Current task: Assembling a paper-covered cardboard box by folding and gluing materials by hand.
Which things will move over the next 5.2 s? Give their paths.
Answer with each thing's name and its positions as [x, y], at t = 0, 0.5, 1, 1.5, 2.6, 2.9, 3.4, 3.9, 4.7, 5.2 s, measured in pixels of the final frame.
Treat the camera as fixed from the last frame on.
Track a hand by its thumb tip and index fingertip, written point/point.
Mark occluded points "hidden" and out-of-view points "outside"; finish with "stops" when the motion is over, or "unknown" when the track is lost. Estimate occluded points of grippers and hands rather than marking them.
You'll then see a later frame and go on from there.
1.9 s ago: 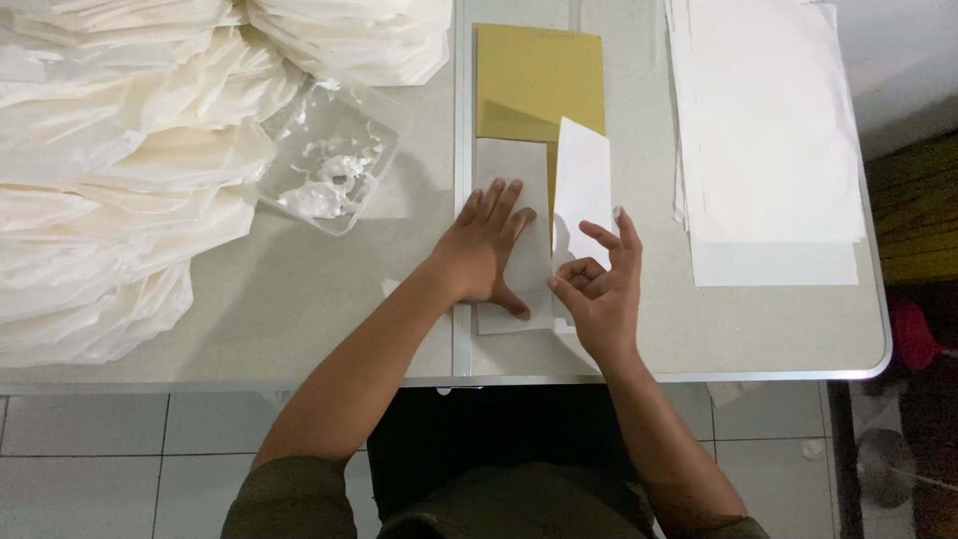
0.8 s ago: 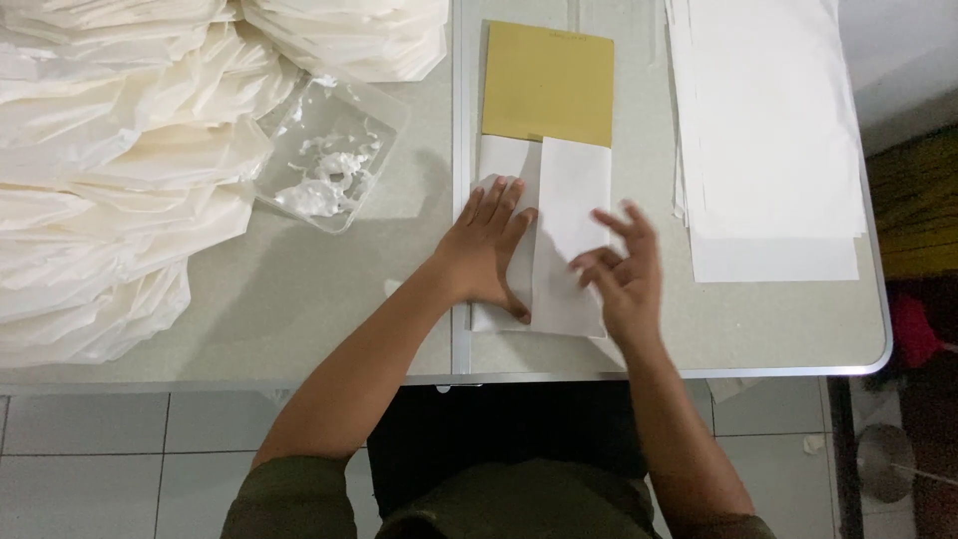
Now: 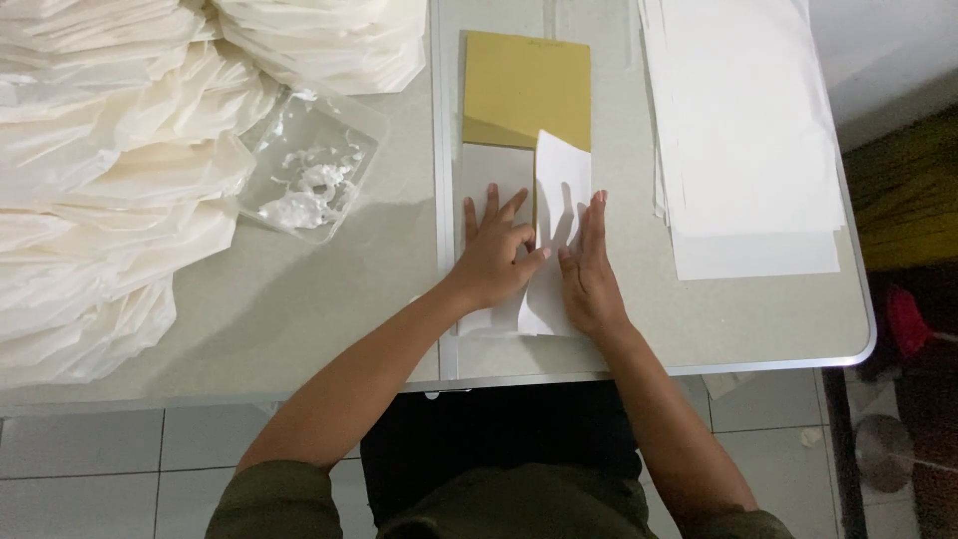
left hand: [550, 253]/[531, 262] [540, 249]/[531, 264] [530, 258]/[526, 269] [535, 252]/[527, 266] [528, 260]/[520, 264] [533, 238]/[522, 239] [532, 226]/[522, 230] [519, 229]/[511, 229] [519, 234]/[504, 216] [518, 234]/[503, 216]
right hand: [565, 242]/[600, 195] [563, 241]/[595, 195] [548, 249]/[574, 201] [543, 250]/[570, 202] [532, 257]/[559, 206] [532, 259]/[555, 209] [531, 259]/[555, 209] [533, 259]/[559, 209] [533, 221]/[580, 163] [507, 155]/[580, 84]

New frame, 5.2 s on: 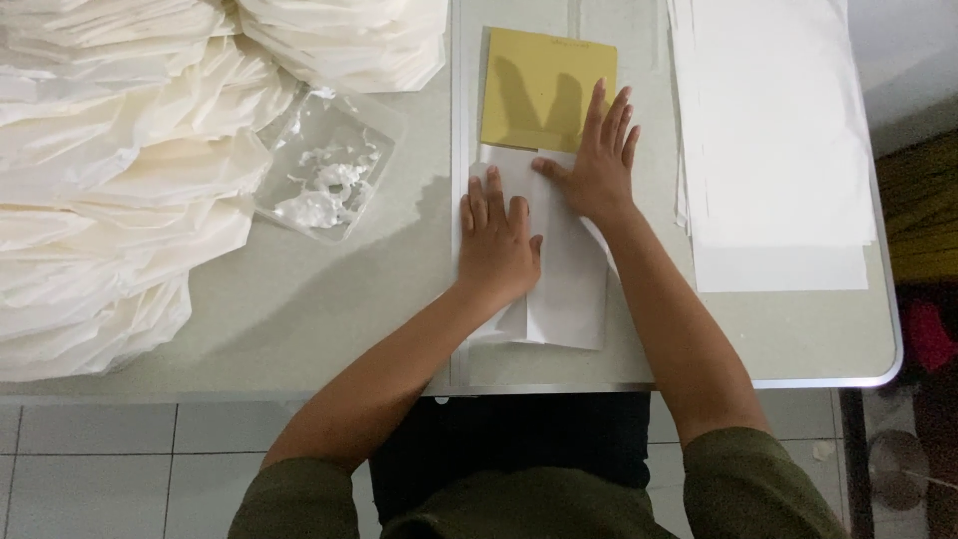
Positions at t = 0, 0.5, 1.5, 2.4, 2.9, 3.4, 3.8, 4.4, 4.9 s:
white folded paper sheet: [545, 247] [544, 247] [547, 227] [550, 230] [549, 230] [561, 241] [553, 243] [542, 245] [549, 269]
yellow cardboard template: [548, 91] [548, 91] [548, 91] [548, 91] [548, 91] [539, 87] [543, 85] [559, 72] [580, 106]
left hand: [533, 238]/[518, 220] [535, 238]/[524, 211] [561, 334]/[596, 293] [575, 427]/[635, 346] [556, 340]/[580, 273] [567, 405]/[598, 338] [497, 154]/[472, 117] [474, 124]/[462, 90] [486, 152]/[499, 126]
right hand: [525, 158]/[603, 86] [536, 148]/[611, 81] [530, 132]/[595, 66] [533, 132]/[588, 68] [532, 133]/[589, 70] [533, 135]/[592, 69] [581, 122]/[627, 61] [644, 102]/[689, 74] [662, 99]/[686, 76]

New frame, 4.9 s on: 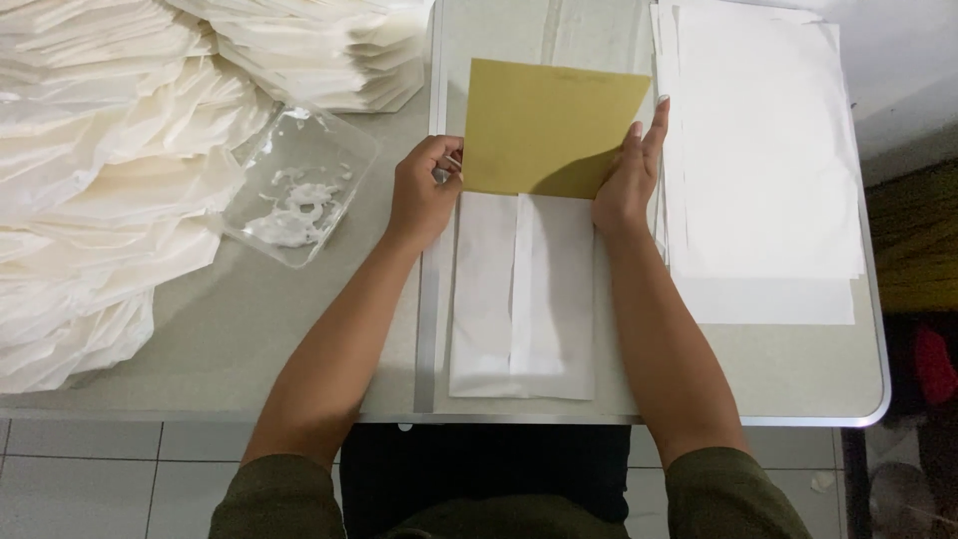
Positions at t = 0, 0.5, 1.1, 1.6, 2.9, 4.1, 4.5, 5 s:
white folded paper sheet: [522, 295] [517, 294] [516, 327] [516, 327] [548, 334] [563, 312] [571, 320] [542, 319]
yellow cardboard template: [551, 133] [531, 189] [522, 209] [517, 210] [514, 220] stops
left hand: [459, 174]/[472, 150] [444, 176]/[464, 177] [504, 202]/[492, 169] [505, 215]/[498, 184] [532, 364]/[530, 321] [525, 296]/[524, 275] [528, 315]/[526, 300] [539, 346]/[545, 326]
right hand: [638, 127]/[666, 103] [587, 147]/[622, 90] [555, 160]/[573, 93] [532, 178]/[524, 121] [565, 170]/[573, 126] [549, 170]/[563, 123] stops

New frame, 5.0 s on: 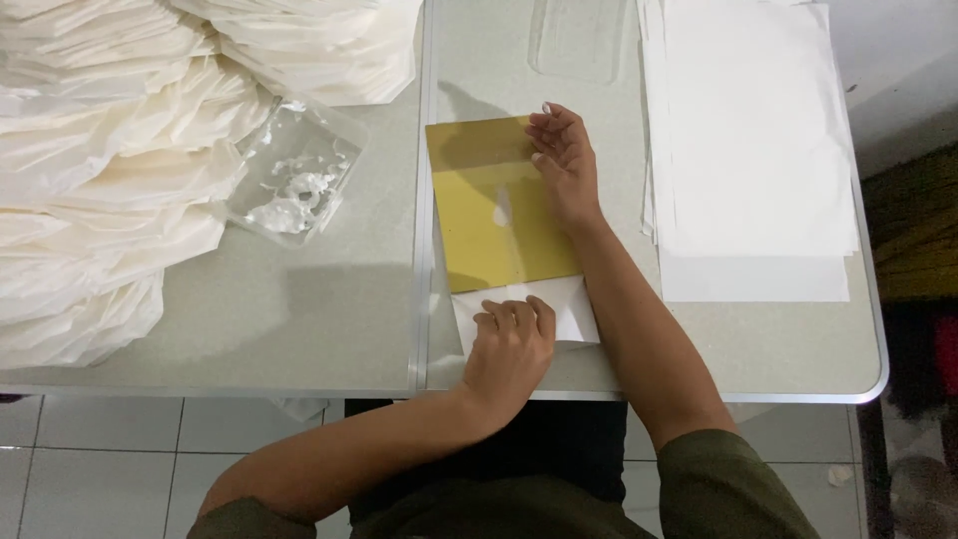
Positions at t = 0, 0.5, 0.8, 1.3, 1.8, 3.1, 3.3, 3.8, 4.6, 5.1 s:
white folded paper sheet: [528, 298] [525, 295] [525, 293] [544, 282] [537, 276] [528, 285] [525, 287] stops
yellow cardboard template: [501, 202] [502, 203] [501, 202] [501, 195] [501, 189] [495, 181] stops
left hand: [527, 325]/[532, 304] [522, 322]/[530, 305] [528, 319]/[535, 300] [505, 259]/[513, 229] [511, 262]/[513, 216] [489, 234]/[504, 201] [488, 225]/[507, 209] [493, 227]/[509, 213] [496, 228]/[504, 212] [500, 229]/[501, 211]
right hand: [538, 156]/[545, 109] [536, 159]/[546, 112] [537, 159]/[543, 111] [538, 159]/[550, 111] [538, 159]/[552, 110] [570, 181]/[564, 148] [541, 210]/[544, 181] [518, 223]/[518, 172] [514, 224]/[524, 168] [524, 217]/[538, 161]

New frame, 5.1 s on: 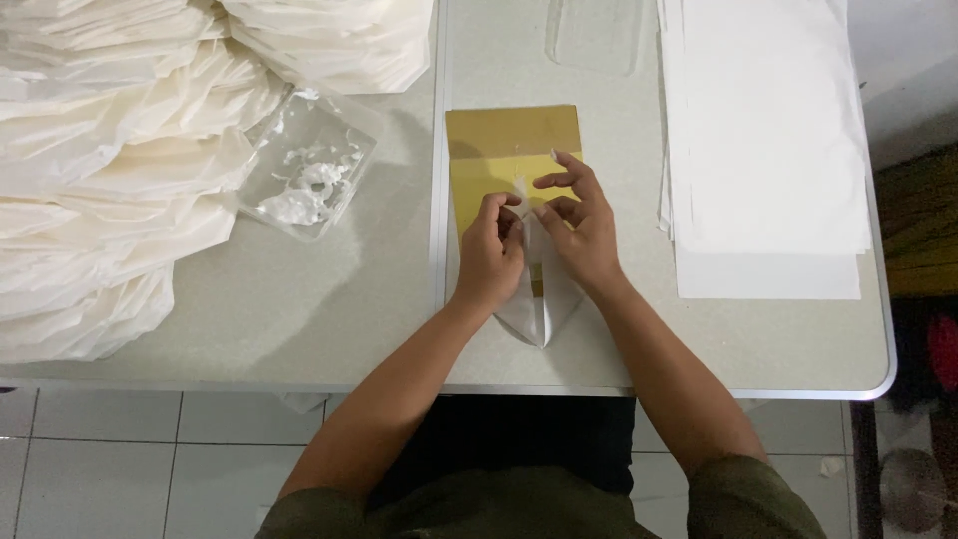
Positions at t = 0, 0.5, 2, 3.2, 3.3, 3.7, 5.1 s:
left hand: [516, 223]/[518, 205] [516, 224]/[516, 201] [522, 211]/[515, 165] [521, 210]/[513, 165] [521, 210]/[513, 164] [521, 208]/[504, 163] [528, 335]/[495, 250]
right hand: [541, 211]/[558, 154] [550, 199]/[547, 159] [535, 260]/[561, 202] [526, 333]/[582, 252] [525, 335]/[581, 249] [540, 237]/[570, 178] [528, 209]/[554, 160]

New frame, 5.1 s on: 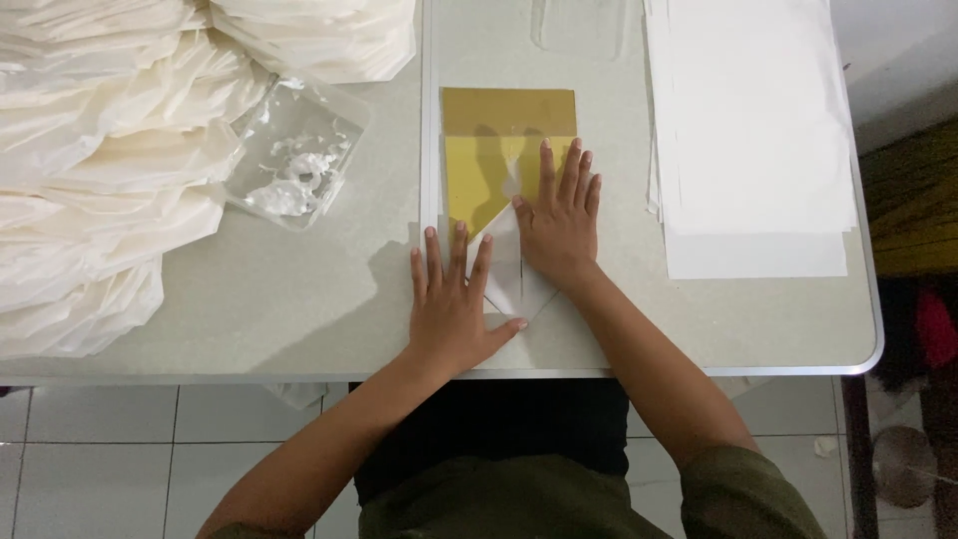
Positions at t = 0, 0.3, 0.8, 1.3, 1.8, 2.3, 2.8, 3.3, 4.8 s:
left hand: [521, 320]/[486, 236] [526, 335]/[483, 235] [515, 308]/[479, 228] [500, 236]/[494, 211] [498, 218]/[490, 190] stops
right hand: [518, 196]/[543, 146] [518, 196]/[544, 146] [518, 195]/[545, 146] [540, 207]/[564, 155] [533, 216]/[517, 204] [528, 218]/[512, 208] [529, 221]/[508, 204] [540, 222]/[513, 201] [557, 226]/[532, 181]

